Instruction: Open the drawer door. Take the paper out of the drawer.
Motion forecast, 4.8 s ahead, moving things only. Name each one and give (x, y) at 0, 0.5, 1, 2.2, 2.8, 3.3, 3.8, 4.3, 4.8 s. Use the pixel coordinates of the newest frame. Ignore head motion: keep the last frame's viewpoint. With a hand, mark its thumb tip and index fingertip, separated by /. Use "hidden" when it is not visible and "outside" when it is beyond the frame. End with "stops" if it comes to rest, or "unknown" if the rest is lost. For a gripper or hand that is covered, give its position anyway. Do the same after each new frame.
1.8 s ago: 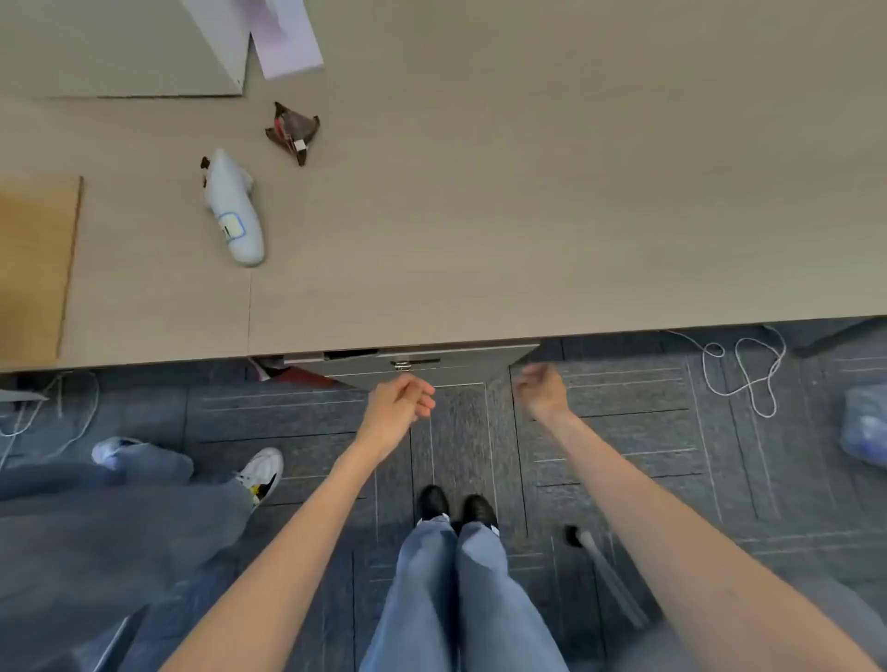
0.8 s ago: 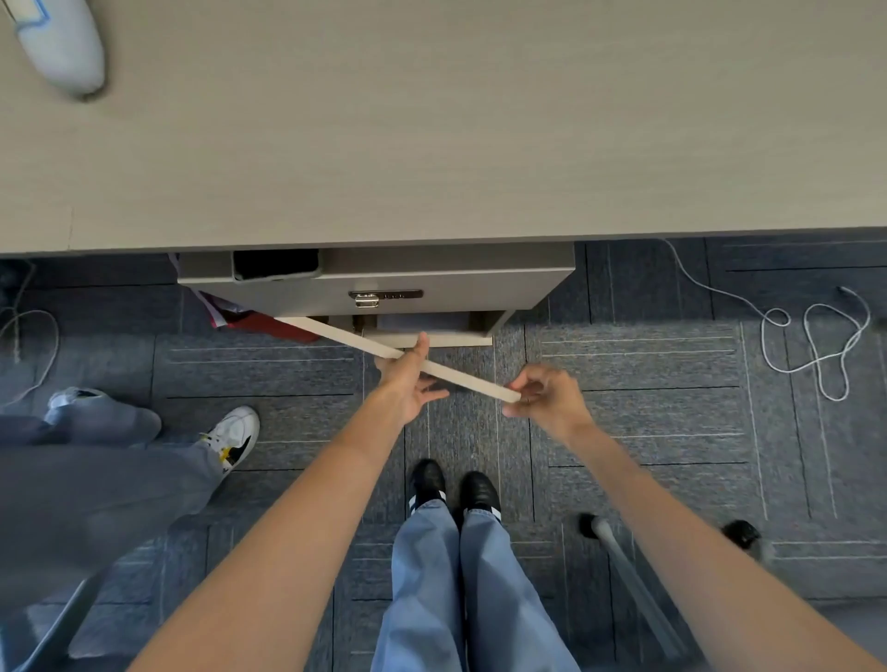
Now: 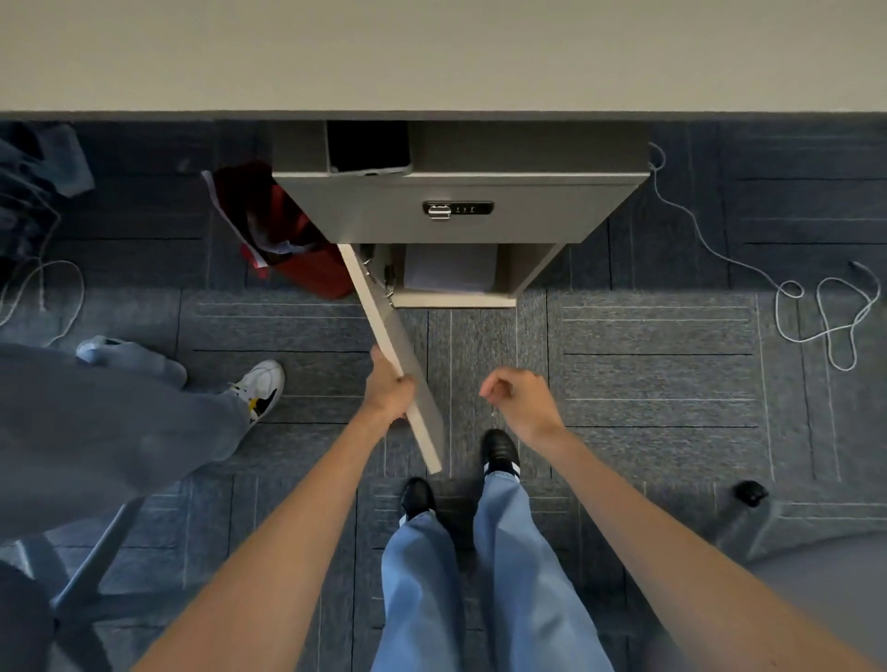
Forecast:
light wooden cabinet door: (395, 358) (353, 359) (344, 315) stops
stack of white paper: (450, 266) (450, 266) (450, 266) (452, 239) (451, 242) (449, 240) (446, 243) (455, 272) (469, 354)
left hand: (409, 377)/(387, 346) (324, 396)/(314, 358) (405, 335)/(420, 312) (430, 259)/(397, 242) (432, 256)/(429, 254) (419, 259)/(412, 251) (417, 261)/(410, 255) (422, 289)/(407, 281) (417, 380)/(407, 367)
right hand: (502, 392)/(481, 398) (466, 400)/(447, 407) (477, 340)/(459, 336) (484, 258)/(505, 240) (474, 263)/(506, 240) (471, 257)/(486, 252) (470, 261)/(474, 254) (488, 283)/(491, 281) (521, 385)/(515, 380)

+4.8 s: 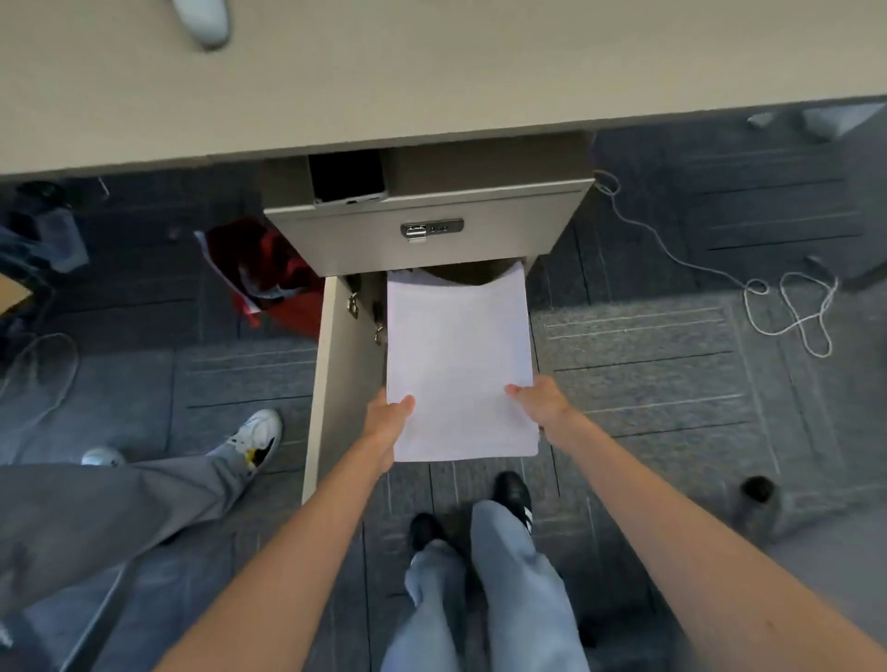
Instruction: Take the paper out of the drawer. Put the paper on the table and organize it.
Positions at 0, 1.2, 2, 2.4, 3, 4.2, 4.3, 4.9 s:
stack of white paper: (460, 367) outside outside outside outside outside outside outside
left hand: (413, 399)/(403, 389) (541, 148)/(513, 136) outside outside outside outside outside outside
right hand: (513, 391)/(508, 388) (840, 134)/(789, 100) outside outside outside outside outside outside

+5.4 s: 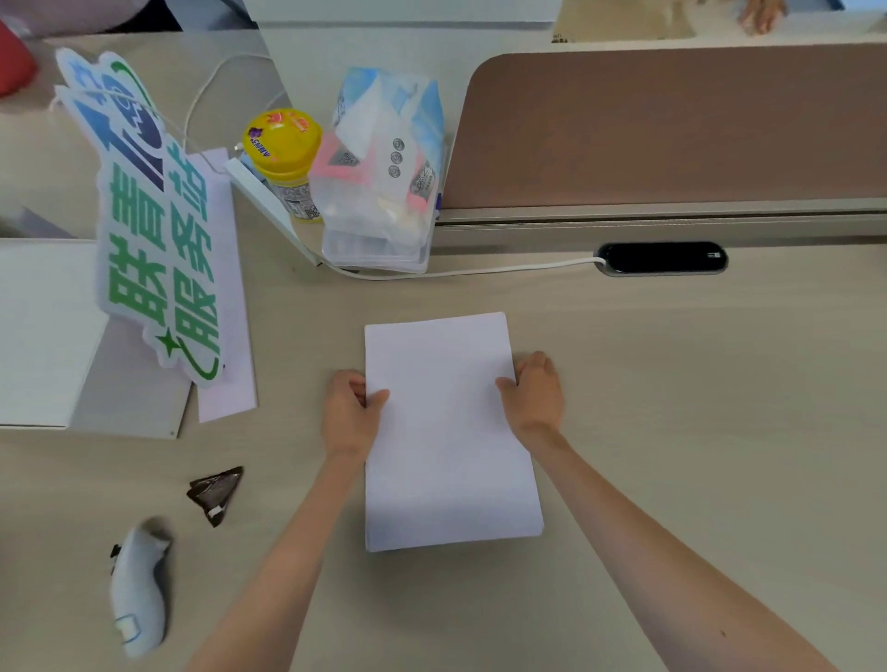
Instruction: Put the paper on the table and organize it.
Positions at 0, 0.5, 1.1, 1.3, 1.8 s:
left hand: (384, 395)/(366, 391) (378, 414)/(365, 400) (416, 385)/(414, 348) (425, 399)/(421, 361) (422, 398)/(418, 369)
right hand: (507, 380)/(523, 374) (508, 415)/(517, 399) (474, 383)/(478, 344) (460, 394)/(466, 353) (459, 392)/(466, 352)

